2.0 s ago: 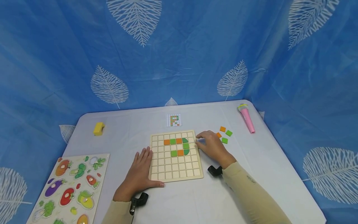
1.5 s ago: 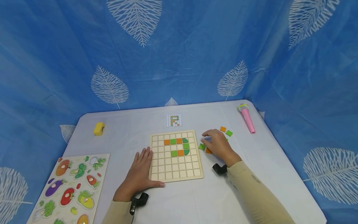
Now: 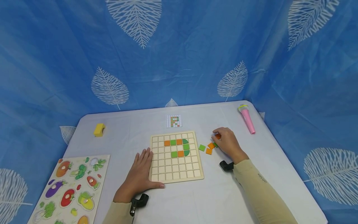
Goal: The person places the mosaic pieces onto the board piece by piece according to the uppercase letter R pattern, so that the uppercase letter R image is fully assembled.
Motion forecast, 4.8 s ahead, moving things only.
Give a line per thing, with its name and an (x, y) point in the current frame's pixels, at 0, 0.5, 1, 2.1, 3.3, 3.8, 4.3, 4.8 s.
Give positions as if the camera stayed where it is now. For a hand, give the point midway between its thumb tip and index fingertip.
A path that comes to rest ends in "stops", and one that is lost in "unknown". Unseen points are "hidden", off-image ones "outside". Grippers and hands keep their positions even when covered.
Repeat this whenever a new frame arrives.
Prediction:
orange square mosaic tile: (218, 136) (219, 136) (219, 136) (220, 135) (182, 144) (167, 157) stops
right hand: (214, 135) (215, 135) (216, 135) (219, 136) (182, 145) (166, 157) stops

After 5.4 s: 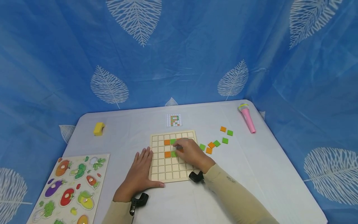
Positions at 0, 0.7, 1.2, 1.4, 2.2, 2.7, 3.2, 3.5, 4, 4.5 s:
green square mosaic tile: (202, 147) (202, 147) (202, 147) (202, 147) (202, 146) (202, 146) (202, 147) (203, 147) (197, 145) (183, 147)
right hand: (175, 149) (185, 145) (194, 143) (196, 144) (198, 145) (200, 146) (202, 148) (202, 148) (198, 145) (182, 147)

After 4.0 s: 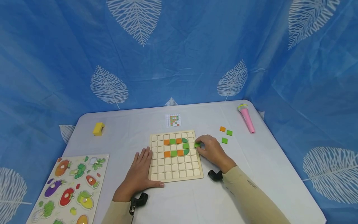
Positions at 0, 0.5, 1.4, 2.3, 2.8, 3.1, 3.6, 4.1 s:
green square mosaic tile: (197, 145) (182, 146) (166, 148) stops
right hand: (197, 145) (182, 147) (165, 149) (165, 149) (175, 143) (183, 142) (165, 149) (170, 148)

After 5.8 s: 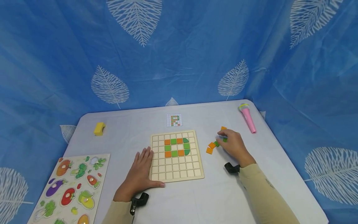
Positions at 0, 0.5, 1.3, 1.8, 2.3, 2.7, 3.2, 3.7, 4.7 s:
green square mosaic tile: (225, 140) (225, 140) (225, 141) (226, 140) (226, 140) (225, 140) (220, 140) (215, 140) (169, 161)
right hand: (219, 137) (224, 139) (228, 141) (228, 141) (228, 141) (227, 141) (223, 140) (217, 141) (169, 162)

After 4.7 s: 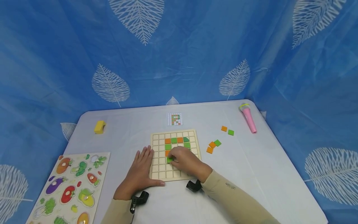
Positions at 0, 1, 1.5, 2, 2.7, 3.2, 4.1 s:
right hand: (170, 161) (169, 163) (171, 162) (180, 156) (200, 145) (209, 142) (212, 143)

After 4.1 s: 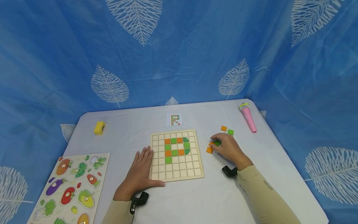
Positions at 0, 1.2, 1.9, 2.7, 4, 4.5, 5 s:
orange square mosaic tile: (211, 144) (212, 145) (213, 144) (200, 146) (169, 167) stops
right hand: (212, 143) (211, 145) (212, 144) (198, 145) (166, 170) (176, 163) (190, 153)

